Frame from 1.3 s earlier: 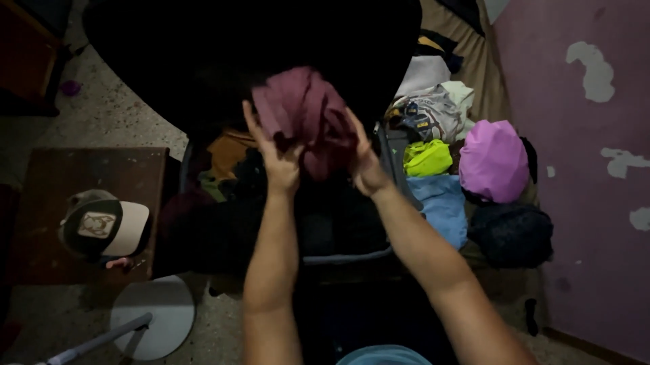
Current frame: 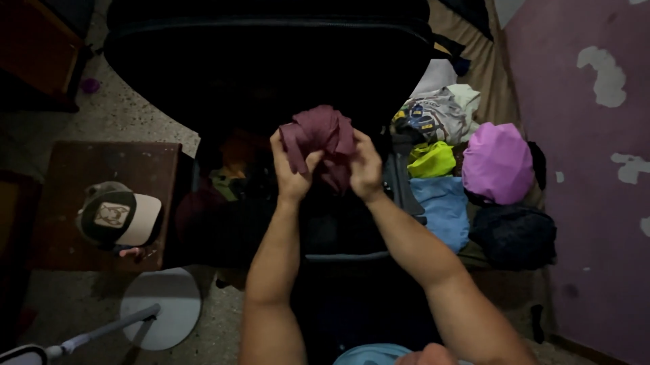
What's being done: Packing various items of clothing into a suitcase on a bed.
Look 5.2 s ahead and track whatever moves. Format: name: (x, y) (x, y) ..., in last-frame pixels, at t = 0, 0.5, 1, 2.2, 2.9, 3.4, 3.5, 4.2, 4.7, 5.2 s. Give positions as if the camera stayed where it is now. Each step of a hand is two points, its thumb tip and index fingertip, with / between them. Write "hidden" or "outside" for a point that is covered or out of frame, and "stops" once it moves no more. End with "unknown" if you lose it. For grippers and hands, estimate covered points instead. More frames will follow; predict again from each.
maroon garment: (321, 142) (334, 150) (334, 151) (447, 202) stops
folded light grey cloth: hidden hidden hidden (338, 161) (338, 161) (338, 161) (338, 161) (338, 161) (339, 151) (334, 148)
left hand: (324, 153)/(288, 124) (332, 161)/(302, 130) (328, 169)/(293, 123) (329, 156)/(322, 123) (331, 156)/(329, 129) (311, 144)/(318, 143) (315, 141)/(315, 143) (321, 166)/(316, 154) (303, 149)/(302, 143) (290, 133)/(290, 123)
right hand: (348, 152)/(346, 138) (350, 159)/(367, 129) (334, 167)/(351, 133) (451, 196)/(478, 182) (413, 217)/(415, 184) (420, 222)/(420, 191) (422, 219)/(420, 190) (337, 137)/(337, 123) (357, 128)/(361, 112) (325, 180)/(323, 135)

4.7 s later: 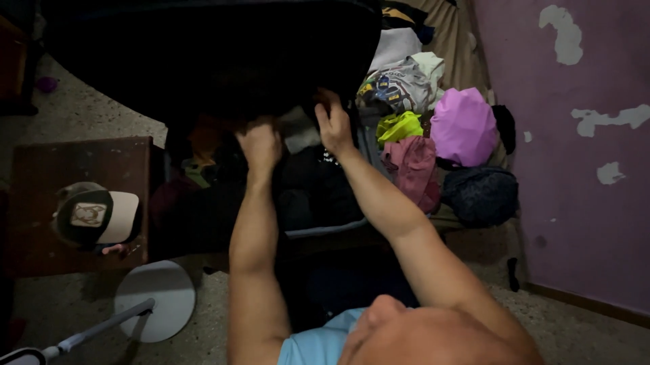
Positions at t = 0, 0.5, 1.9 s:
folded light grey cloth: (298, 129) (276, 123) (291, 99)
left hand: (270, 132)/(268, 126) (247, 115)/(246, 105) (281, 139)/(274, 122)
right hand: (318, 104)/(322, 88) (291, 161)/(285, 115) (326, 118)/(297, 105)

